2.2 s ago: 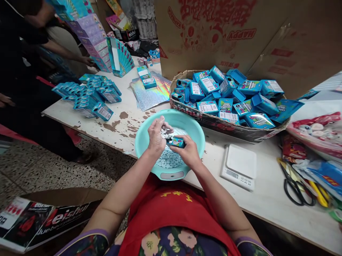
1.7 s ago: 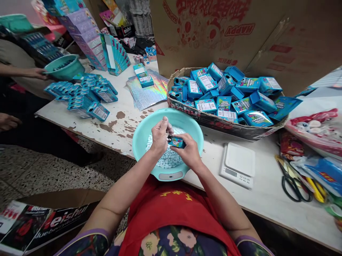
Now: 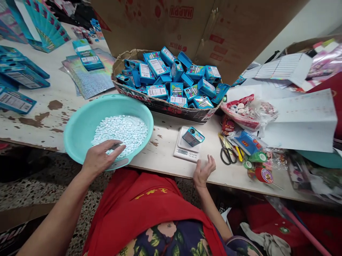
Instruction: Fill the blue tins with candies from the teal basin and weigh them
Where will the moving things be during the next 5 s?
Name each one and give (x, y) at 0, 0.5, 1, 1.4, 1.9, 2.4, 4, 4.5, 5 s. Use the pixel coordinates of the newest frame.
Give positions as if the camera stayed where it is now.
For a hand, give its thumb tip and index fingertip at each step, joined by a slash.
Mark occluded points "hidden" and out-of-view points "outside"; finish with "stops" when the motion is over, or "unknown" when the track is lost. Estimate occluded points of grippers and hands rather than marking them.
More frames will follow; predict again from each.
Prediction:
blue candy tin: (193, 137) (193, 137) (193, 137) (193, 137) (193, 137) (178, 124) hidden (41, 101) (41, 101)
blue candy tin: (157, 91) (157, 91) (157, 91) (157, 91) (157, 91) (157, 91) (154, 90) (166, 103) (147, 127)
left hand: (123, 147)/(121, 145) (135, 154)/(133, 154) (138, 152)/(137, 154) (137, 154)/(137, 155) (135, 158)/(135, 160) (120, 120)/(134, 123) unknown
right hand: (199, 160)/(208, 154) (201, 160)/(209, 157) (197, 159)/(206, 155) (195, 160)/(208, 153) (198, 158)/(211, 153) (173, 129)/(179, 118) (157, 89)/(167, 88) (165, 114)/(175, 103) (139, 134)/(152, 126)

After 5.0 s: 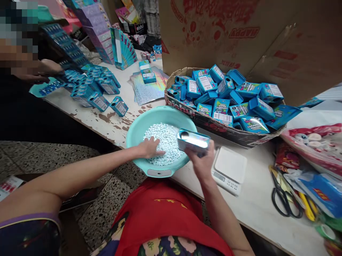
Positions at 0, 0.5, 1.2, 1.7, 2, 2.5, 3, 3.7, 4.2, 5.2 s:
blue candy tin: (193, 142) (187, 136) (166, 141) (169, 140) (170, 138) (170, 140) (188, 131) (184, 129) (167, 142) (171, 140)
left hand: (164, 152)/(158, 143) (178, 156)/(177, 149) (153, 118)/(154, 119) (161, 116)/(158, 116) (164, 116)/(162, 117) (162, 116)/(163, 119) (169, 133)/(167, 131) (159, 163)/(157, 162) (151, 118)/(153, 123) (165, 114)/(162, 122)
right hand: (186, 149)/(198, 142) (182, 139)/(193, 135) (160, 144)/(166, 137) (162, 144)/(168, 136) (163, 143)/(169, 135) (163, 143)/(168, 135) (182, 132)/(191, 124) (180, 128)/(189, 122) (161, 145)/(166, 137) (164, 143)/(170, 136)

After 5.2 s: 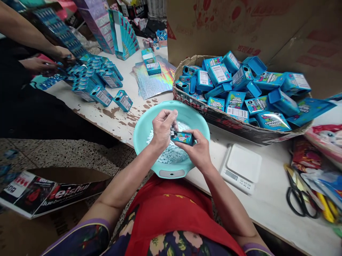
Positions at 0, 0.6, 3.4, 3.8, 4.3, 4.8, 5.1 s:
blue candy tin: (182, 138) (183, 140) (269, 162) (259, 161) (185, 140) (183, 142) (184, 145)
left hand: (178, 109)/(174, 118) (176, 111)/(174, 119) (179, 150)/(177, 148) (170, 122)/(170, 128) (179, 105)/(177, 120) (185, 110)/(179, 122) (192, 112)/(186, 122)
right hand: (175, 141)/(182, 133) (177, 144)/(184, 134) (191, 165)/(195, 157) (255, 159)/(269, 160) (180, 146)/(187, 136) (178, 149)/(184, 139) (178, 151)/(184, 141)

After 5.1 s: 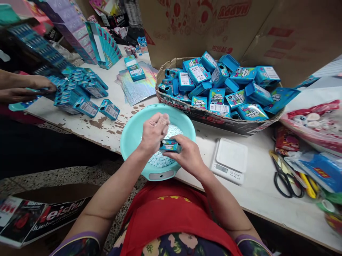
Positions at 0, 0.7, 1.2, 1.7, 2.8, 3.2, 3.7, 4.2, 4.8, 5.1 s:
blue candy tin: (170, 146) (241, 153) (241, 153) (241, 153) (196, 138) (105, 109) (110, 115) (110, 120) stops
blue candy tin: (259, 95) (259, 95) (259, 95) (259, 95) (259, 95) (259, 95) (258, 87) (217, 137) (219, 164) (204, 163)
left hand: (168, 114)/(166, 124) (160, 149)/(159, 141) (159, 151)/(159, 142) (159, 152)/(159, 143) (175, 144)/(176, 123) (113, 111)/(100, 104) (119, 115)/(109, 109) (170, 154)/(169, 146) (160, 151)/(161, 148) (156, 148)/(152, 140)
right hand: (164, 153)/(169, 142) (238, 154)/(247, 149) (285, 169)/(277, 164) (263, 162)/(266, 155) (191, 145)/(198, 134) (227, 109)/(236, 99) (250, 89)/(258, 88) (227, 130)/(222, 131) (220, 175)/(223, 154) (201, 175)/(207, 155)

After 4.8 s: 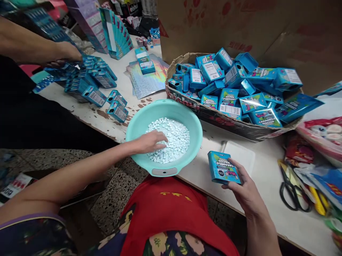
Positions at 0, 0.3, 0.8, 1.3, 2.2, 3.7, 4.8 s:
blue candy tin: (224, 168) (207, 164) (215, 154) (192, 140) (170, 141) (172, 138) (186, 125)
left hand: (165, 147)/(166, 145) (159, 144)/(156, 136) (162, 146)/(158, 138) unknown
right hand: (224, 179)/(229, 158) (204, 177)/(211, 157) (217, 162)/(221, 154) (189, 144)/(196, 139) (167, 146)/(170, 137) (169, 143)/(174, 134) (185, 128)/(191, 122)

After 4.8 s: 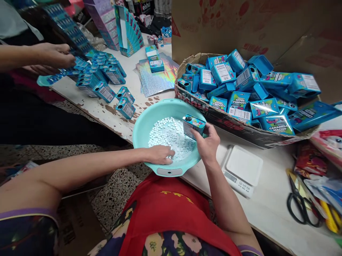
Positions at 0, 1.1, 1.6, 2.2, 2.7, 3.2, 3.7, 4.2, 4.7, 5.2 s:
blue candy tin: (194, 127) (178, 140) (179, 141) (182, 140) (179, 138) (189, 139) (190, 142) (180, 142) (199, 148) (256, 165)
left hand: (172, 161)/(171, 160) (173, 110)/(171, 120) (175, 111)/(175, 127) (162, 106)/(161, 124) (174, 116)/(176, 123) (168, 153)/(167, 147) (164, 127)/(164, 131) (169, 108)/(171, 127) (175, 129)/(171, 136) (172, 148)/(171, 142)
right hand: (193, 129)/(199, 124) (177, 145)/(182, 137) (178, 146)/(182, 137) (182, 147)/(187, 138) (178, 145)/(182, 137) (189, 146)/(194, 138) (190, 148)/(195, 140) (180, 148)/(184, 140) (200, 156)/(207, 146) (259, 173)/(278, 170)

